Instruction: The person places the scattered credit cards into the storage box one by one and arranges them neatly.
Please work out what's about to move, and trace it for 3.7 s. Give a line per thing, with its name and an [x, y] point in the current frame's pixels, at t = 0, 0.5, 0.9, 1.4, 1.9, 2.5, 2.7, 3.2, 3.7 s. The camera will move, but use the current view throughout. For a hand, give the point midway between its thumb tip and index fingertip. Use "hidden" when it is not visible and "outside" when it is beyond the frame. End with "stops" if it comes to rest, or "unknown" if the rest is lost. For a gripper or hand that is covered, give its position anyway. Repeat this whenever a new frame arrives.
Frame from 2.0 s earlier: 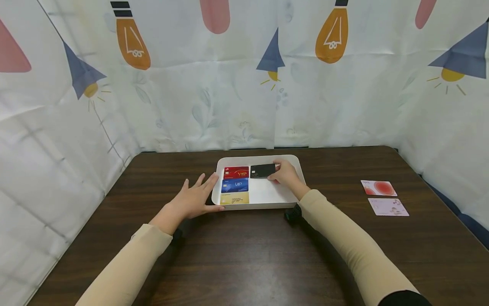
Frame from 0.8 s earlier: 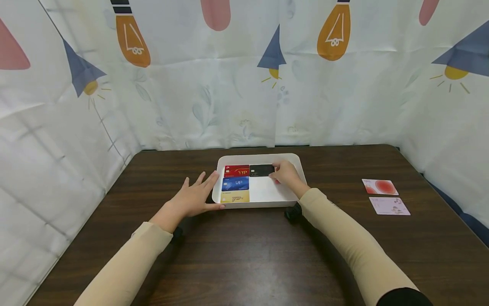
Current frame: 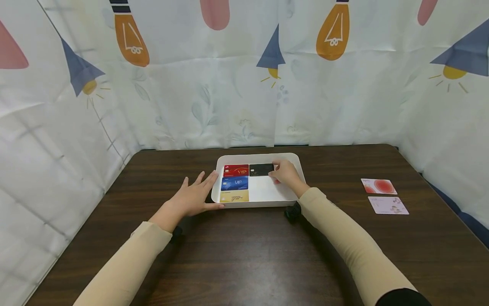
right hand: [264, 168] [265, 164] [268, 164] [281, 163] [297, 160] [328, 160] [342, 160] [366, 166] [379, 175]

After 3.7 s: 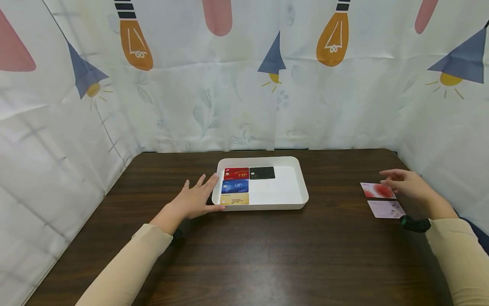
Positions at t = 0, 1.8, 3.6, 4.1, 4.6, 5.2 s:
white card with red circles: [378, 190] [379, 191] hidden hidden hidden [346, 172]
right hand: [378, 178] [382, 189] unknown

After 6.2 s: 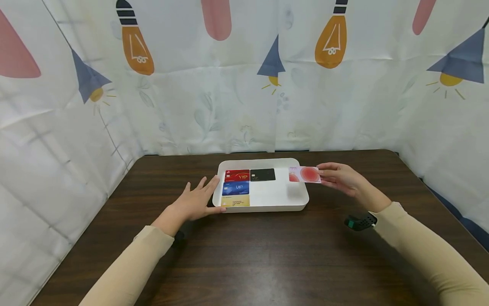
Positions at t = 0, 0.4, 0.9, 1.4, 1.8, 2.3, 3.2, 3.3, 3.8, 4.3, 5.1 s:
white card with red circles: [305, 174] [291, 175] [274, 175] [264, 180] [263, 184] stops
right hand: [313, 171] [299, 171] [280, 171] [269, 176] [266, 177] [266, 179] [264, 187] [264, 188] [264, 188] [264, 188] [272, 180]

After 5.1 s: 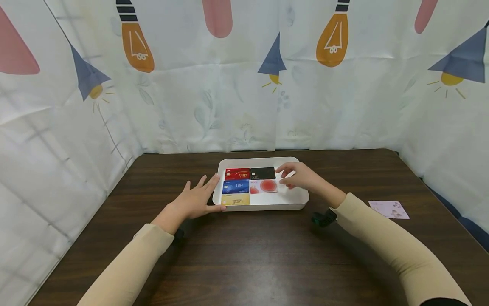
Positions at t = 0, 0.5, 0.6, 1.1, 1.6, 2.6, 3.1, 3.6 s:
right hand: [272, 179] [297, 178] [302, 178] [329, 180] [359, 188] [392, 209] [393, 211] [396, 211]

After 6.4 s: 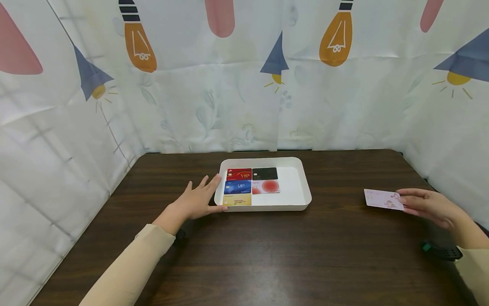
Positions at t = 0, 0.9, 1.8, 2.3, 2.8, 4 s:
pale pink floral card: hidden [340, 185] [292, 182] [274, 187] [265, 194] hidden

